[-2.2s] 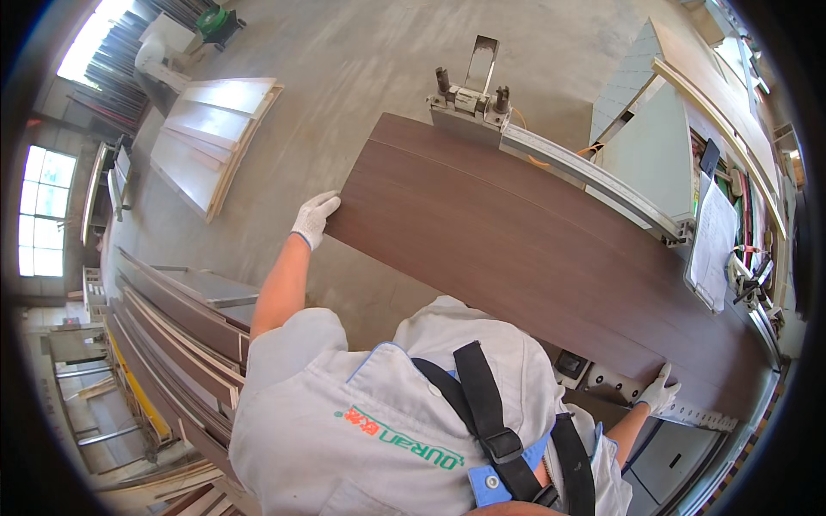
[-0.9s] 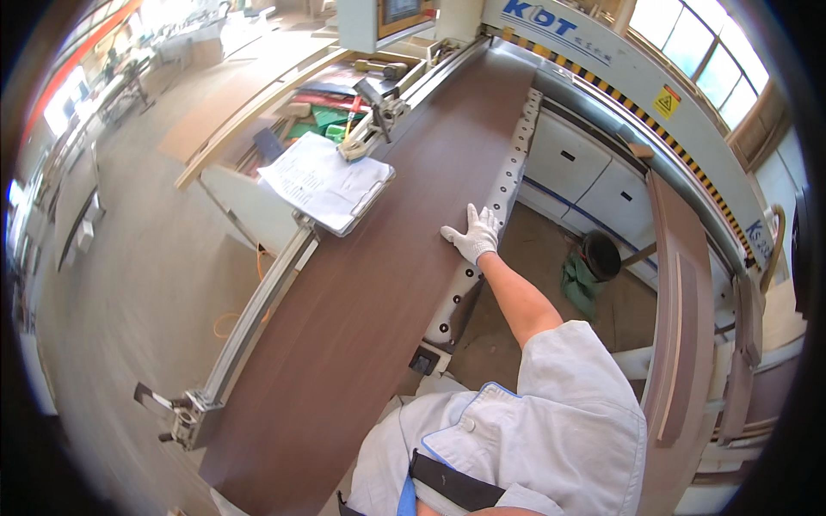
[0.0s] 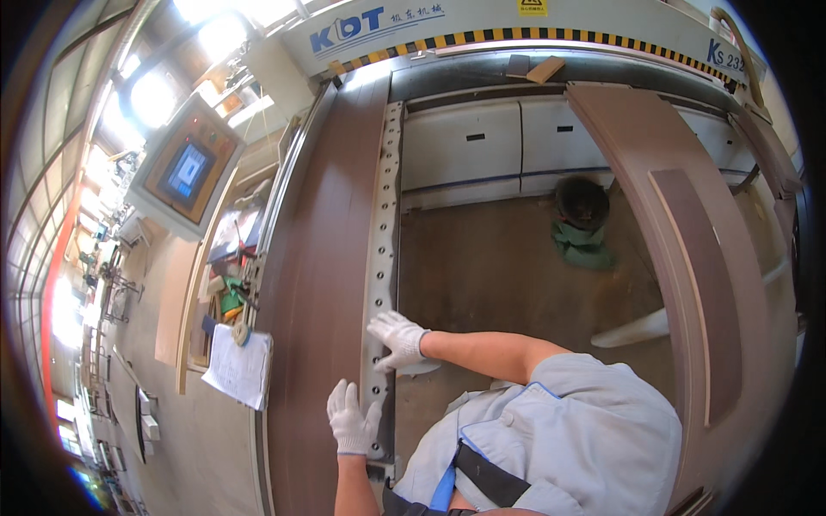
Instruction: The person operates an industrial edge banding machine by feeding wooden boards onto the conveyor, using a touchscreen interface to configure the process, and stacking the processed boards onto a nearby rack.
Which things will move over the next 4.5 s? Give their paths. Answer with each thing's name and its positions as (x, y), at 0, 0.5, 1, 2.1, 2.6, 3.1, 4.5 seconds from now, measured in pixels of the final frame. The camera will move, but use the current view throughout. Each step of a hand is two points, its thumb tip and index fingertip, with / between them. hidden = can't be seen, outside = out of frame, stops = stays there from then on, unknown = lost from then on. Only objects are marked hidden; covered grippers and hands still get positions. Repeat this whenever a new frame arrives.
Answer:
bundle of long dark brown wooden strips: (343, 316) (342, 250) (346, 223) (349, 247) (349, 247) hidden (349, 245)
left hand: (375, 405)/(351, 387) (384, 300)/(352, 289) (380, 237)/(339, 244) (385, 235)/(348, 244) (385, 233)/(348, 244) unknown
right hand: (379, 366)/(371, 325) (425, 233)/(429, 215) (365, 167)/(361, 157) (213, 200)/(197, 190) (211, 202)/(196, 192) (211, 207)/(194, 196) (249, 176)/(229, 156)

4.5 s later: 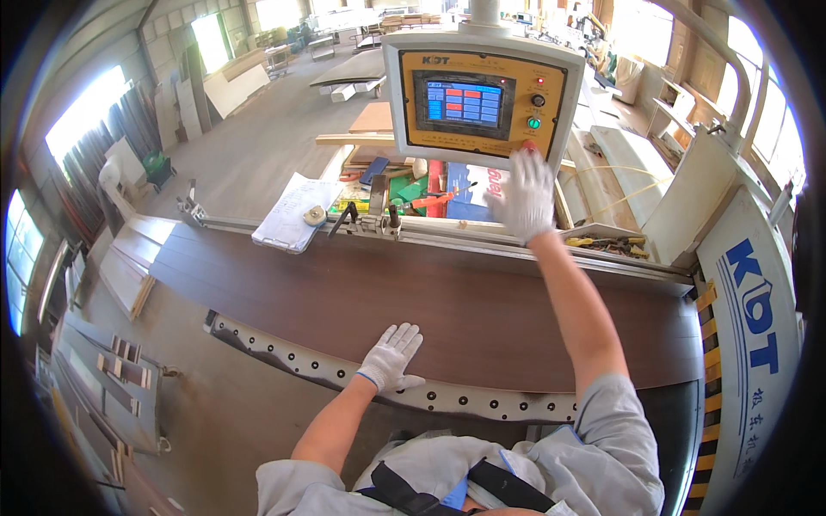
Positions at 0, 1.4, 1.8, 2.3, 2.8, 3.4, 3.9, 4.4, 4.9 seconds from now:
bundle of long dark brown wooden strips: (413, 338) (321, 321) (332, 320) (322, 322) (330, 322) (324, 321) (330, 321) (322, 324) (321, 314)
left hand: (421, 379)/(418, 334) (283, 302)/(256, 294) unknown
right hand: (489, 197)/(515, 157) (477, 356)/(508, 325) (486, 351)/(510, 330) stops

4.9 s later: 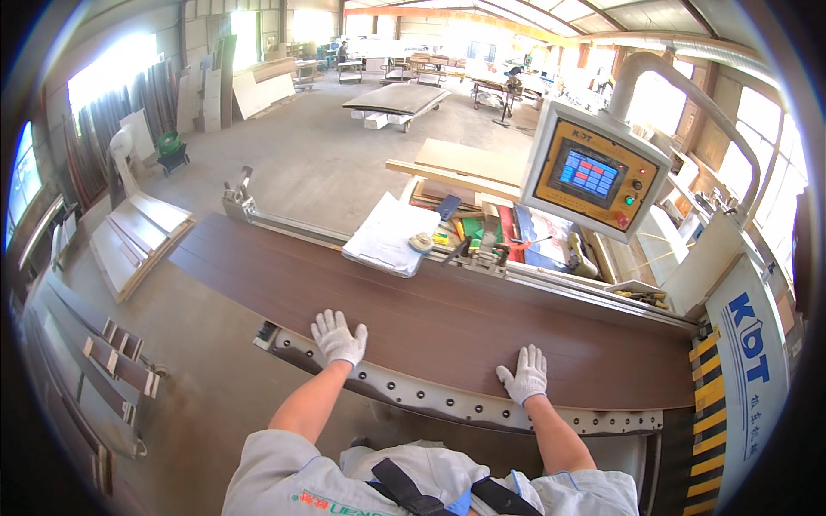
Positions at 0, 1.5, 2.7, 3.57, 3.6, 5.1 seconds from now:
bundle of long dark brown wooden strips: (407, 342) (355, 333) (292, 402) (138, 268) (138, 263) (339, 360)
left hand: (361, 328)/(337, 312) (241, 274)/(254, 289) (136, 272)/(148, 268) (108, 266)/(130, 241) (107, 262)/(129, 235) (295, 362)/(312, 326)
right hand: (500, 368)/(527, 347) (463, 390)/(483, 347) (300, 436)/(319, 400) (231, 428)/(253, 404) (225, 421)/(248, 396) (425, 386)/(414, 404)

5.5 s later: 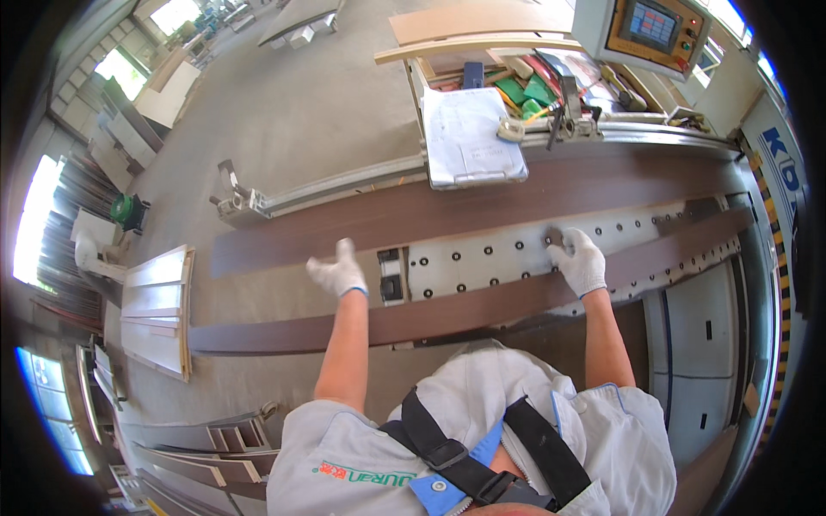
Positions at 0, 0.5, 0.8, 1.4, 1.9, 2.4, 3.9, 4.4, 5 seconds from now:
bundle of long dark brown wooden strips: (458, 206) (449, 206) (443, 196) (435, 280) (368, 367) (595, 384) (536, 224) (495, 204) (465, 215)
left hand: (342, 240)/(311, 259) (302, 244)/(320, 236) (312, 217)/(328, 214) (220, 333)/(238, 314) (216, 376)/(222, 350) (312, 348)/(312, 340) (278, 259)/(295, 256) (348, 263)/(330, 233) (358, 256)/(352, 215)
right hand: (553, 249)/(564, 236) (546, 223)/(550, 177) (542, 204)/(551, 179) (627, 216)/(609, 214) (634, 314)/(605, 276) (698, 446)/(692, 392) (429, 240)/(456, 229) (486, 237)/(491, 179) (489, 235)/(498, 185)

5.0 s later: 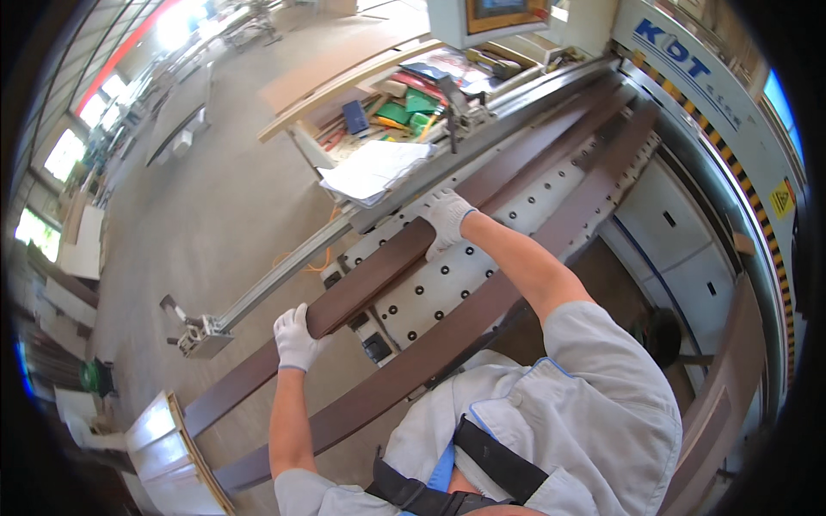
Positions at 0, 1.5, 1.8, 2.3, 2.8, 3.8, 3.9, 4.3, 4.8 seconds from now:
bundle of long dark brown wooden strips: (467, 322) (467, 322) (467, 322) (467, 322) (467, 322) (467, 322) (467, 322) (447, 326) (434, 315)
bundle of long dark brown wooden strips: (403, 252) (407, 237) (411, 230) (422, 229) (425, 221) (415, 221) (358, 286) stops
left hand: (328, 338)/(302, 304) (219, 372)/(209, 384) (202, 386)/(193, 398) (197, 396)/(195, 404) (199, 394)/(199, 395) (203, 394)/(197, 399) (216, 384)/(198, 384) (324, 439)/(303, 410) (315, 436)/(295, 415)
right hand: (433, 258)/(418, 209) (446, 249)/(451, 206) (421, 238)/(455, 206) (424, 238)/(461, 207) unknown

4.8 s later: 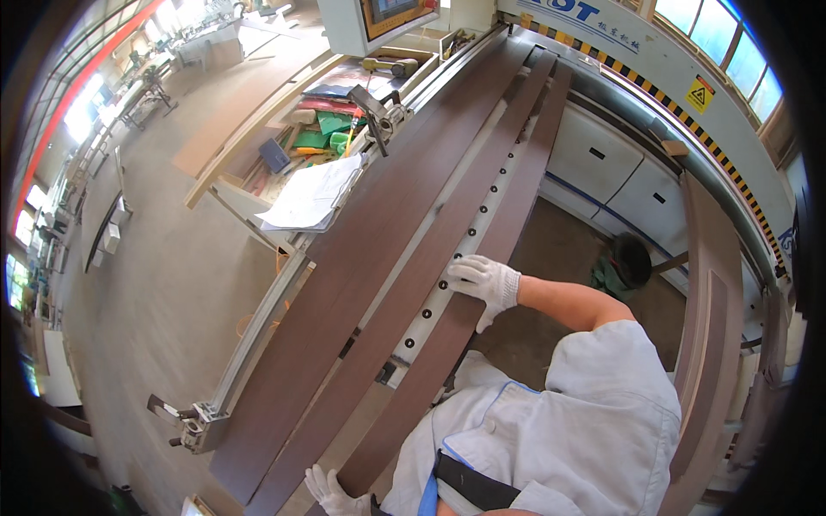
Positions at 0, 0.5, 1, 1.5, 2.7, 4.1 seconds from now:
bundle of long dark brown wooden strips: (419, 316) (372, 384) (358, 404) (361, 396) (357, 399) (362, 392)
left hand: (356, 481)/(327, 468) (265, 494)/(244, 503) (257, 514)/(261, 512) (264, 497)/(265, 500) (261, 503)/(253, 497) (283, 515)/(277, 513)
right hand: (482, 328)/(451, 281) (475, 264)/(471, 234) (473, 228)/(487, 198) (478, 204)/(491, 177) (478, 201)/(493, 175) (471, 193)/(484, 167)

